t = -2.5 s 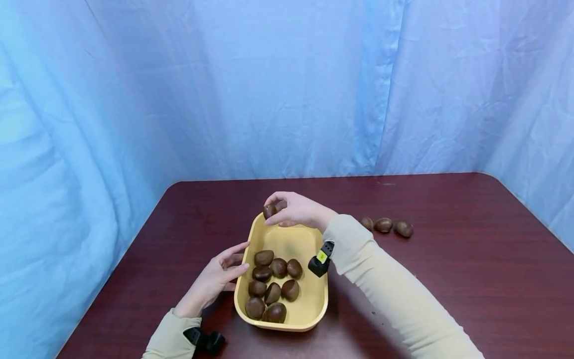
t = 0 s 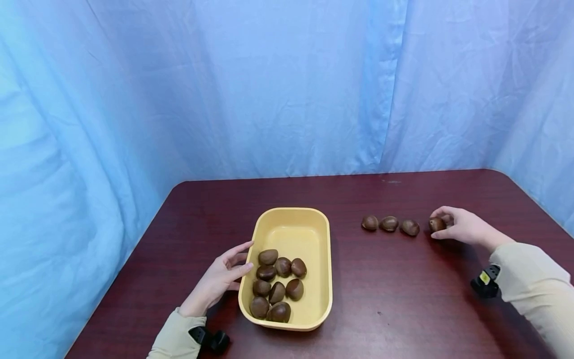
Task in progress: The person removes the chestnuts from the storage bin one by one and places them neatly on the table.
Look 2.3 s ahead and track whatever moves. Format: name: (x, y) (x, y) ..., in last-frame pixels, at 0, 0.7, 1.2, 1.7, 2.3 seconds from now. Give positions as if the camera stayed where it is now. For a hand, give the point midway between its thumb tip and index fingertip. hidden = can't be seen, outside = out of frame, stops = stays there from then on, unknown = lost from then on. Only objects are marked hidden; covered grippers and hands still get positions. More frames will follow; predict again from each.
right hand: (431, 227) (433, 226) (439, 225) (422, 220) (367, 222)

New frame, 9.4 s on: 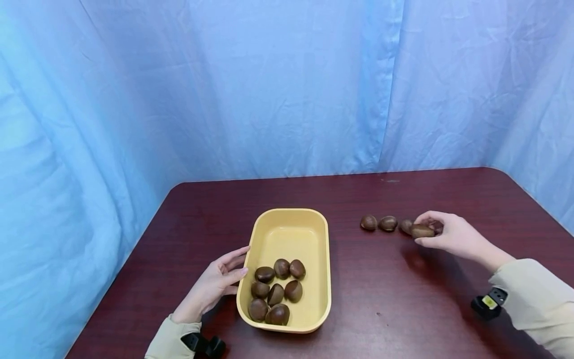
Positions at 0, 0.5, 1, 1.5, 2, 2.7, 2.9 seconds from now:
brown chestnut: (422, 230) (461, 221) (466, 225) (465, 225) stops
right hand: (417, 233) (455, 221) (461, 225) (459, 225) (463, 222) (436, 204) (411, 199)

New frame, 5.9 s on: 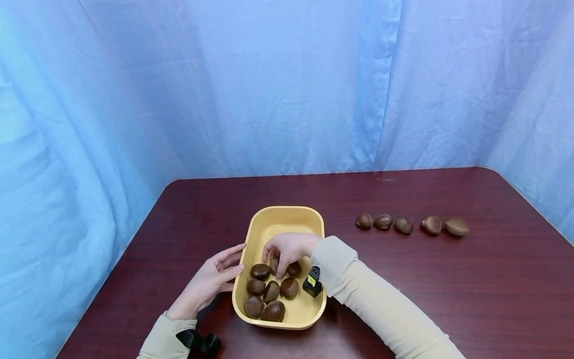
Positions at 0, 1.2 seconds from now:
brown chestnut: (275, 264) (269, 245)
right hand: (277, 270) (268, 251)

